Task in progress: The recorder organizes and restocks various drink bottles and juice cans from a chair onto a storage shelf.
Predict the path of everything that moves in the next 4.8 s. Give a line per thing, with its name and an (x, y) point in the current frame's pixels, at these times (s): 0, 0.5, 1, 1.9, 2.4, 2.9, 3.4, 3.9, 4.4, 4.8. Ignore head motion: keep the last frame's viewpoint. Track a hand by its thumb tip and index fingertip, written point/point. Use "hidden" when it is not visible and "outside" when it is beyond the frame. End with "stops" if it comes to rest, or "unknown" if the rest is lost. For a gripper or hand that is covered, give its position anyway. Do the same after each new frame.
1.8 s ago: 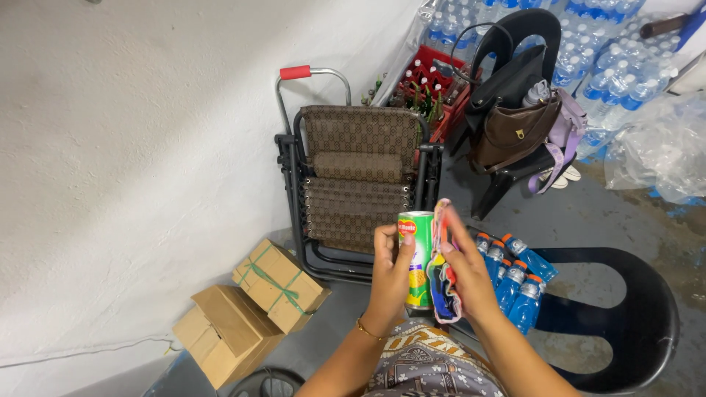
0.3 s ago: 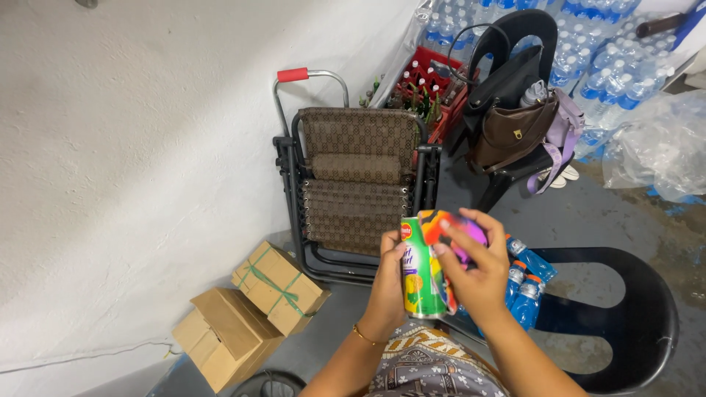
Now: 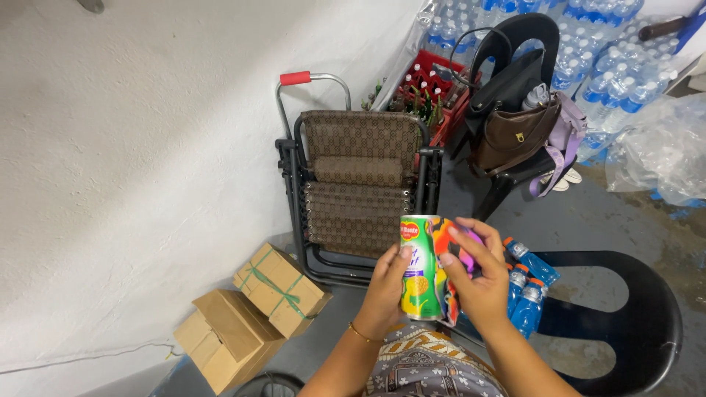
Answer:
green Del Monte juice can: (421, 268) (417, 263) (418, 267) (423, 281) (413, 271) (393, 245) (401, 253) (425, 273) (398, 252) (416, 265)
multicolored cloth: (452, 259) (472, 257) (470, 257) (477, 276) (469, 264) (416, 284) (421, 263) (448, 233) (420, 286) (448, 231)
left hand: (410, 249)/(422, 237) (430, 286)/(410, 237) (432, 295)/(419, 246) (431, 310)/(425, 258) (427, 285)/(419, 245) (367, 221)/(400, 222) (383, 233)/(401, 225) (403, 243)/(419, 233) (374, 232)/(407, 234) (397, 236)/(428, 236)
right hand: (444, 257)/(451, 232) (461, 257)/(453, 234) (452, 265)/(444, 245) (462, 280)/(450, 262) (456, 272)/(445, 251) (410, 297)/(403, 280) (412, 275)/(409, 257) (431, 241)/(431, 219) (414, 301)/(406, 284) (432, 239)/(434, 217)

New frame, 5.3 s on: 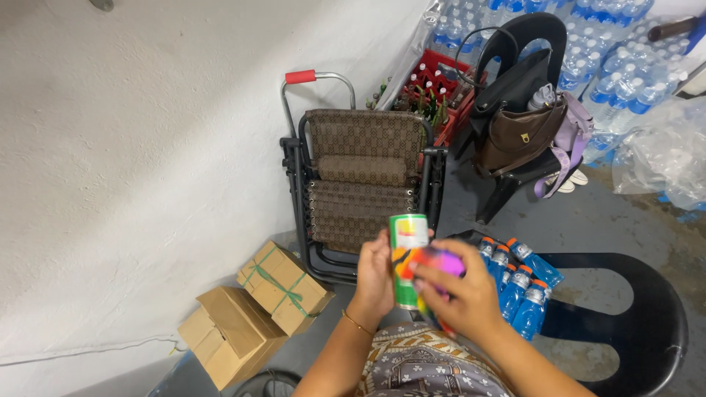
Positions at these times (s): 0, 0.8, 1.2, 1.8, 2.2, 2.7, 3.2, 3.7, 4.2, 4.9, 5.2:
green Del Monte juice can: (409, 260) (412, 252) (421, 263) (425, 278) (420, 282) (427, 286) (431, 288) (426, 289) (396, 241) (390, 245) (411, 261)
multicolored cloth: (430, 270) (442, 280) (456, 259) (462, 255) (475, 273) (487, 279) (498, 276) (504, 276) (404, 286) (429, 281) (442, 268)
left hand: (385, 237)/(416, 228) (398, 237)/(407, 223) (407, 246)/(406, 225) (428, 283)/(414, 248) (431, 305)/(421, 263) (432, 313)/(428, 274) (431, 315)/(432, 275) (427, 300)/(423, 260) (377, 229)/(377, 215) (368, 232)/(372, 217) (384, 239)/(394, 226)
right hand: (421, 284)/(420, 267) (430, 291)/(427, 273) (437, 270)/(439, 249) (448, 267)/(450, 242) (467, 281)/(450, 261) (476, 289)/(458, 271) (488, 284)/(464, 269) (499, 290)/(467, 272) (403, 309)/(391, 290) (419, 287)/(415, 264) (430, 272)/(430, 250)

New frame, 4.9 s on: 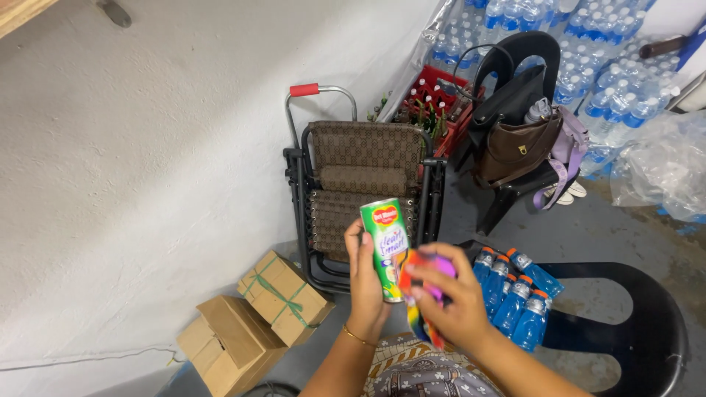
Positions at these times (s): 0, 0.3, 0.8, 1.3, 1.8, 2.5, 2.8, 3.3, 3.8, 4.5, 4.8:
green Del Monte juice can: (388, 249) (409, 265) (380, 246) (365, 246) (362, 244) (367, 243) (377, 242) (414, 251) (428, 226) outside outside
multicolored cloth: (427, 285) (440, 271) (426, 281) (424, 275) (416, 301) (424, 296) (454, 279) (450, 271) (463, 259) (186, 161) outside
left hand: (367, 236)/(370, 221) (382, 243)/(392, 230) (356, 228)/(387, 225) (340, 239)/(361, 232) (337, 240)/(352, 233) (338, 235)/(353, 232) (365, 241)/(353, 221) (415, 261)/(383, 213) (442, 250)/(401, 193) (50, 179)/outside outside
right hand: (418, 290)/(413, 268) (428, 275)/(428, 253) (424, 265)/(419, 246) (414, 271)/(415, 253) (406, 295)/(403, 275) (413, 294)/(405, 274) (443, 265)/(434, 251) (423, 295)/(425, 253) (433, 269)/(420, 226) (90, 205)/(75, 107) outside

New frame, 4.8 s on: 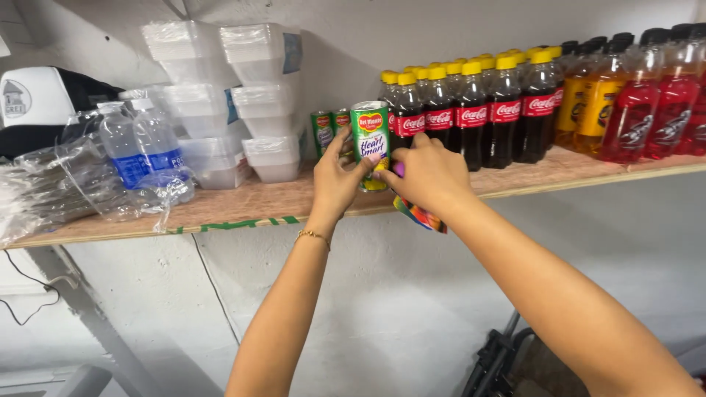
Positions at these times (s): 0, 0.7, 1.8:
multicolored cloth: (413, 201) (386, 204) (376, 190)
left hand: (379, 158)/(353, 125) (370, 157)/(349, 135) (377, 149)/(364, 140)
right hand: (379, 179)/(399, 164) (368, 187)/(380, 179) (368, 175)/(377, 169)

